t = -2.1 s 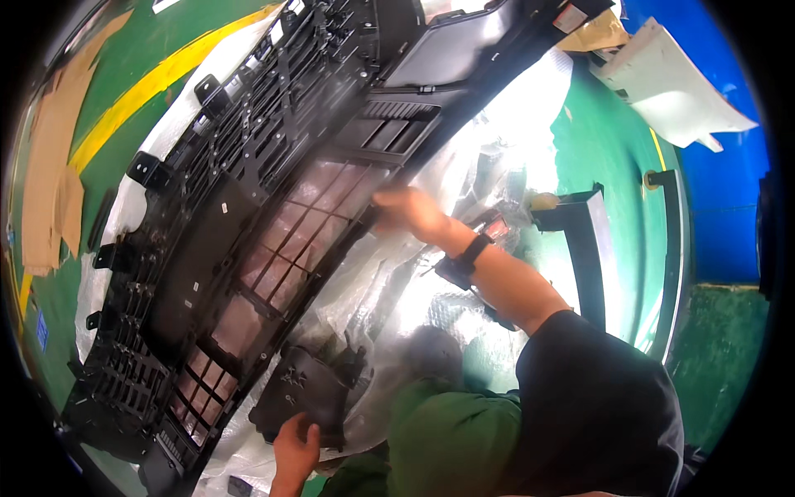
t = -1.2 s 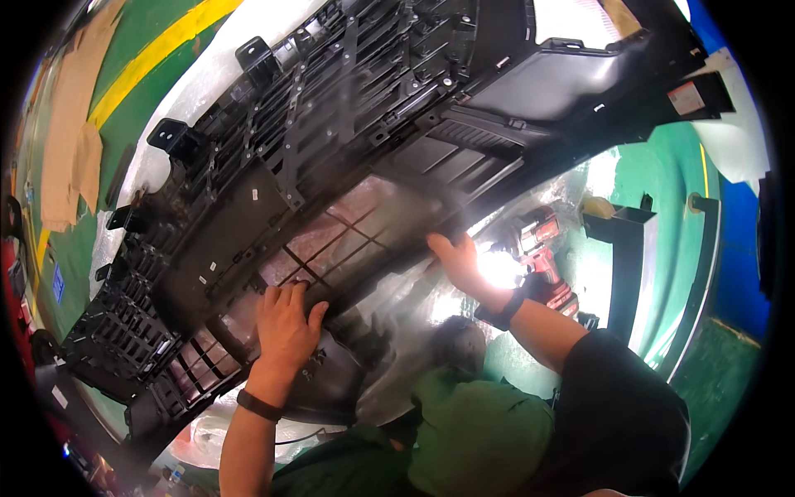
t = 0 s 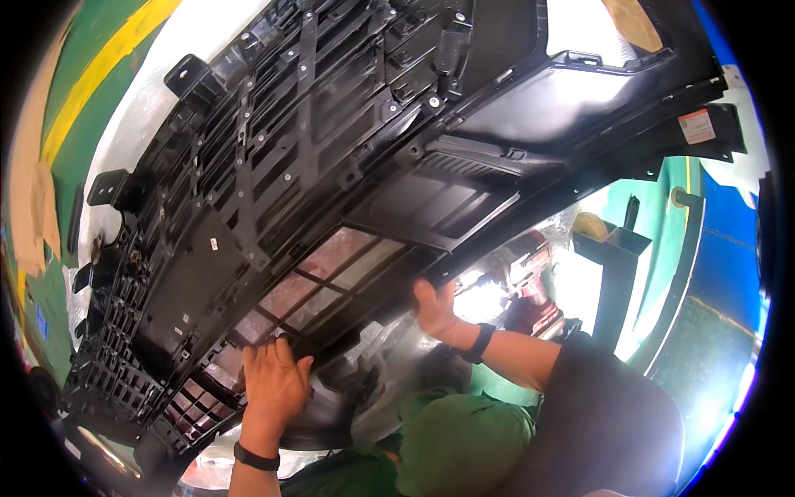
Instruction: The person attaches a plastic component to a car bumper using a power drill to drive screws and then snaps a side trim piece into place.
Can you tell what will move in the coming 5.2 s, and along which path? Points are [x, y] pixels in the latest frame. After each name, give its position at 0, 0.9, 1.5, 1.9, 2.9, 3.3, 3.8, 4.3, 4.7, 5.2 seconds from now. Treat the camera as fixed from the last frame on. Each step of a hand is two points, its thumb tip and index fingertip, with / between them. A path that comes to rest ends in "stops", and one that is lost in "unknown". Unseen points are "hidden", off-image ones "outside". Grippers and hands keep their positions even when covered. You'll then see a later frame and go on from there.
black car bumper with grille: [298, 230] [343, 172] [393, 134] [422, 118] [457, 113] [456, 121] [506, 171] [537, 231] [524, 227] [526, 234]
left hand: [307, 359]/[286, 348] [292, 354]/[272, 339] [286, 357]/[265, 339] [488, 217]/[483, 179] [537, 179]/[533, 155] [529, 175]/[528, 146] [541, 189]/[546, 167] [545, 284]/[554, 260] [548, 294]/[548, 270] [546, 295]/[542, 272]
right hand: [418, 279]/[412, 268] [398, 275]/[396, 283] [557, 165]/[554, 154] [501, 182]/[504, 160] [490, 209]/[483, 194] [522, 167]/[512, 159] [601, 177]/[578, 164] [579, 324]/[565, 301] [554, 323]/[550, 299] [570, 322]/[568, 292]

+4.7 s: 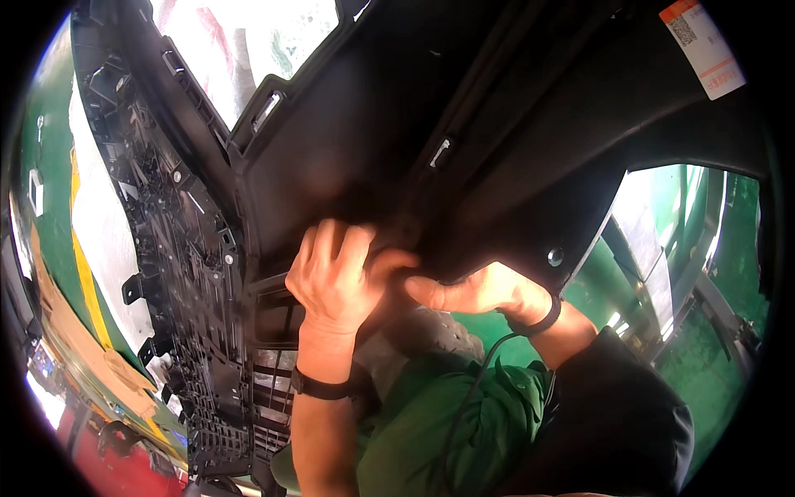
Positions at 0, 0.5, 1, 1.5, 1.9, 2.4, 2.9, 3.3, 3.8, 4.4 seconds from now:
black car bumper with grille: [273, 236] [269, 247] [265, 259] [281, 240] [282, 238] [277, 239] [274, 242] [274, 250] [276, 209] [193, 263]
left hand: [411, 248]/[370, 234] [411, 248]/[363, 241] [407, 249]/[370, 240] [395, 248]/[368, 242] [393, 249]/[368, 239] [401, 253]/[363, 238] [381, 249]/[366, 238] [375, 252]/[369, 235] [378, 244]/[367, 235] [375, 162]/[295, 116]
right hand: [413, 291]/[398, 261] [426, 287]/[402, 249] [438, 276]/[423, 242] [466, 261]/[438, 237] [415, 279]/[403, 264] [416, 278]/[414, 286] [402, 263]/[387, 266] [402, 250]/[406, 236] [410, 249]/[412, 219] [543, 284]/[478, 148]

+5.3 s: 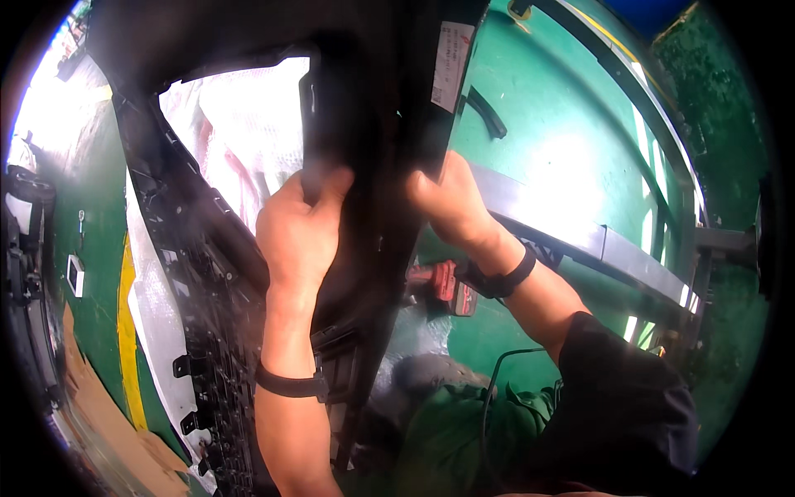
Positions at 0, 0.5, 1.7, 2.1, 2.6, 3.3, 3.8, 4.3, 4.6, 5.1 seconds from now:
black car bumper with grille: [348, 248] [367, 240] [290, 332] [291, 328] [290, 328] [277, 363] [273, 345] [265, 338] [346, 312] [295, 295]
left hand: [344, 173]/[329, 175] [374, 184]/[344, 196] [393, 217]/[354, 210] [398, 219]/[361, 218] [397, 219]/[363, 228] [347, 264]/[299, 248] [350, 270]/[307, 261] [357, 270]/[311, 268] [355, 269]/[308, 270] [403, 188]/[376, 181]
right hand: [412, 172]/[398, 170] [448, 180]/[438, 170] [492, 171]/[456, 173] unknown

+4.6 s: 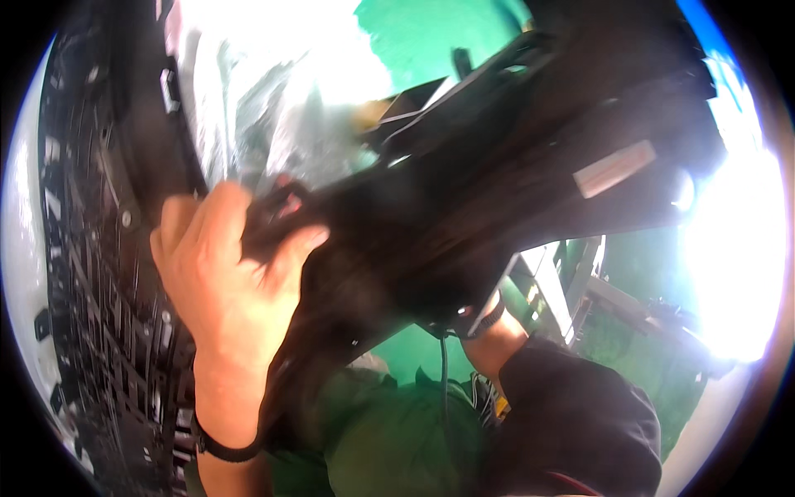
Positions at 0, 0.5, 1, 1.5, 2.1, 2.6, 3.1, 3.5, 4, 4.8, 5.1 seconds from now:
black car bumper with grille: [311, 298] [200, 249] [179, 223] [169, 209] [170, 250] [178, 235] [165, 204] [135, 201] [163, 323] [137, 360] [142, 383]
left hand: [333, 230]/[254, 213] [472, 149]/[422, 117] [433, 137]/[400, 122] [417, 140]/[392, 123] [427, 187]/[401, 126] [406, 182]/[368, 136] [388, 182]/[350, 139] [341, 201]/[325, 124] [209, 493]/[153, 458] outside unknown

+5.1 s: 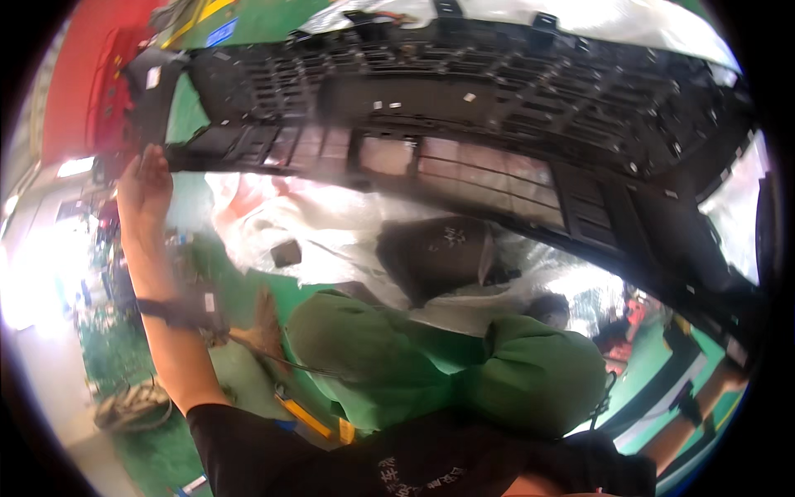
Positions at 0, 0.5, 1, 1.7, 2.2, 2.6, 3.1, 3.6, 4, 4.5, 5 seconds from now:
black car bumper with grille: [435, 124] [448, 132] [455, 144] [490, 136] [520, 128] [520, 128] [520, 128] [587, 132] [640, 165] [721, 231] [721, 231]
small black plastic panel holding screws: [437, 252] [437, 252] [437, 252] [435, 253] [433, 254] [467, 259] [593, 276] [700, 412] [706, 388] [690, 340] [710, 360]
left hand: [139, 150]/[161, 142] [238, 24]/[272, 30] [358, 321]/[358, 335] [373, 261]/[367, 265] [382, 249]/[390, 235] [412, 240]/[422, 229] [474, 193]/[475, 188] [501, 97]/[494, 97] [583, 111]/[570, 106] [613, 224]/[609, 183] [729, 343]/[749, 295]

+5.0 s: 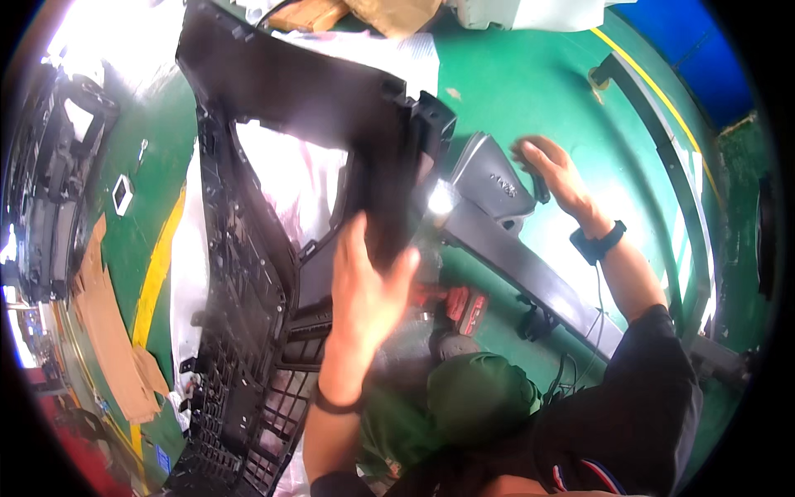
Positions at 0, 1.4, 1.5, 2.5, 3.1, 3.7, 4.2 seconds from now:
black car bumper with grille: [280, 273] [350, 241] [352, 251] [288, 317] [295, 301] [291, 285] [283, 289]
left hand: [403, 250]/[357, 214] [414, 85]/[405, 76] [404, 95]/[396, 78] [373, 237]/[346, 238] [367, 244]/[338, 236] [365, 249]/[336, 241] [366, 253]/[338, 244]
right hand: [526, 149]/[516, 145] [404, 220]/[383, 223] [396, 225]/[374, 227] [421, 205]/[392, 209] [422, 218]/[403, 214] [439, 178]/[403, 178] [442, 168]/[407, 169]

